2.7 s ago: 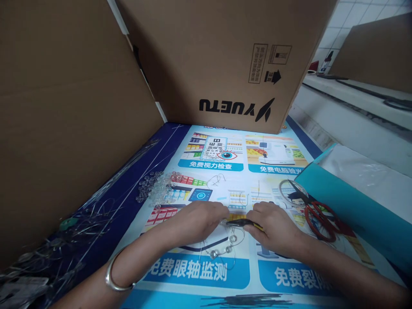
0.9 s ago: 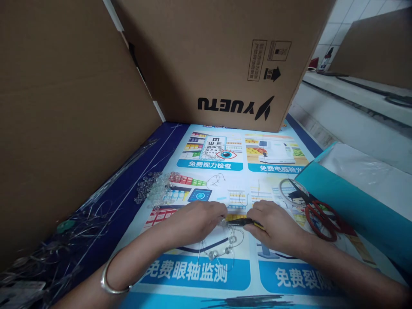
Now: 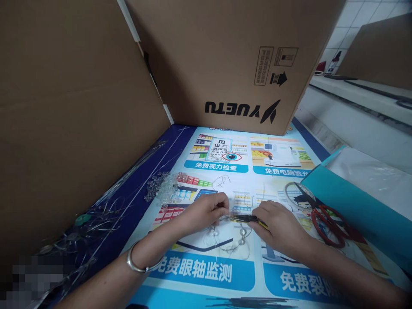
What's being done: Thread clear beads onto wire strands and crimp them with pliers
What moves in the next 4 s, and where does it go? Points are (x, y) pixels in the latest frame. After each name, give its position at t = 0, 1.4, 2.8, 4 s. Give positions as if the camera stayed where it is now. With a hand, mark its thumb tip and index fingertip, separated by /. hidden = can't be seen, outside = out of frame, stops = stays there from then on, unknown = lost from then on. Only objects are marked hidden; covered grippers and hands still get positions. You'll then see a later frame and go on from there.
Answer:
yellow-and-black needle-nose pliers: (252, 219) (251, 231) (250, 209) (254, 219)
left hand: (228, 210)/(227, 213) (209, 222)/(219, 213) (216, 253)/(232, 246) (227, 220)/(238, 214)
right hand: (253, 223)/(256, 222) (251, 236)/(253, 230) (250, 214)/(253, 210) (256, 223)/(259, 221)

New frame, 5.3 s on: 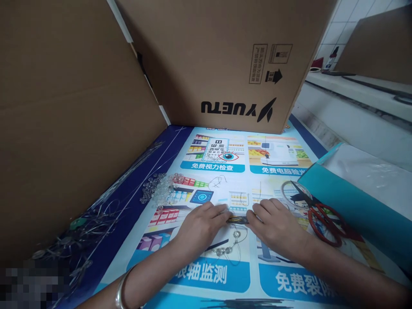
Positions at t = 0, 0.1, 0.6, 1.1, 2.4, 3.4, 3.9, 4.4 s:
left hand: (225, 222)/(232, 215) (224, 222)/(232, 216) (224, 221)/(231, 216) (224, 219)/(230, 214) (219, 231)/(223, 233) (219, 209)/(221, 208) (215, 215)/(221, 212) (208, 225)/(219, 213)

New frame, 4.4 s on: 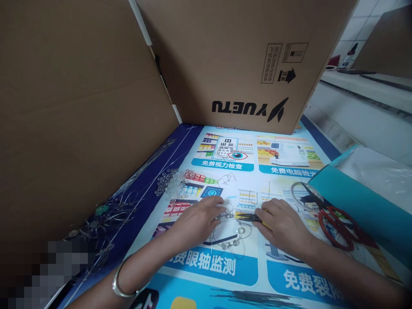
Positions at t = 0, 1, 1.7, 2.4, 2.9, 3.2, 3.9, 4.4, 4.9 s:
yellow-and-black needle-nose pliers: (256, 218) (257, 219) (255, 222) (262, 208) (282, 202) (276, 198) (274, 198) (261, 217) (257, 220)
left hand: (218, 220)/(228, 210) (223, 214)/(239, 209) (220, 220)/(238, 212) (222, 221)/(237, 210) (222, 215)/(229, 210) (223, 214)/(228, 211) (223, 213)/(228, 208) (231, 215)/(237, 211) (229, 217)/(232, 221)
right hand: (257, 222)/(257, 217) (257, 224)/(256, 216) (256, 226)/(255, 218) (265, 213)/(263, 204) (281, 203)/(286, 205) (273, 198)/(279, 200) (271, 201)/(278, 202) (265, 219)/(264, 213) (262, 222)/(261, 215)

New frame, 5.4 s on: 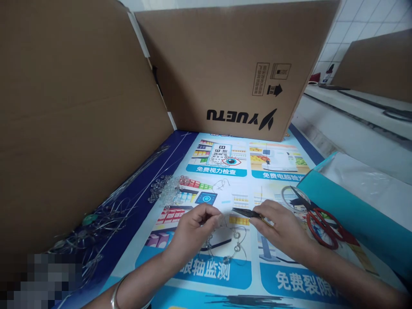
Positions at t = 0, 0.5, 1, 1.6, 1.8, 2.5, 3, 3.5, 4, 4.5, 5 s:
yellow-and-black needle-nose pliers: (253, 215) (245, 222) (247, 221) (248, 223) (245, 222) (243, 223) (243, 224) stops
left hand: (219, 217)/(220, 218) (214, 215)/(216, 216) (222, 226)/(226, 227) (217, 219)/(223, 212) (218, 218)/(224, 213) (218, 229)/(225, 226) (221, 230)/(225, 227) (218, 232)/(222, 229) (218, 232)/(225, 229) stops
right hand: (254, 220)/(254, 217) (247, 225)/(249, 235) (249, 225)/(252, 234) (250, 229)/(252, 224) (246, 229)/(250, 224) (245, 228)/(247, 226) (246, 229)/(247, 226) (242, 229)/(244, 224) (247, 229)/(243, 224) stops

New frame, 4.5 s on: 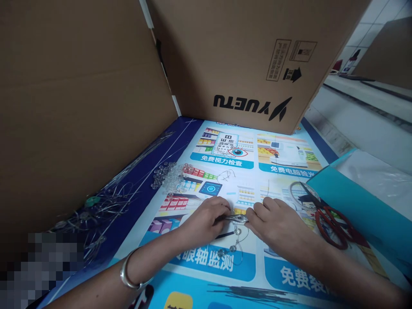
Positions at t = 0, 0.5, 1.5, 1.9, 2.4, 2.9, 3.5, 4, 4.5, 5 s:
yellow-and-black needle-nose pliers: (247, 219) (247, 218) (250, 214) (250, 215) (250, 214) (254, 212) stops
left hand: (224, 222)/(233, 221) (223, 221)/(232, 220) (228, 215)/(235, 213) (229, 216)/(230, 219) (230, 209)/(236, 210) (235, 206)/(240, 208) (234, 207)/(239, 213) (235, 216)/(239, 214) (231, 214)/(235, 212) (230, 214)/(234, 213)
right hand: (255, 222)/(252, 218) (254, 221)/(252, 218) (254, 217)/(257, 217) (254, 217)/(257, 217) (255, 217)/(256, 216) (255, 218)/(259, 215) (257, 218)/(260, 215) (258, 216)/(262, 213) (257, 218)/(259, 213) (257, 217)/(258, 211)

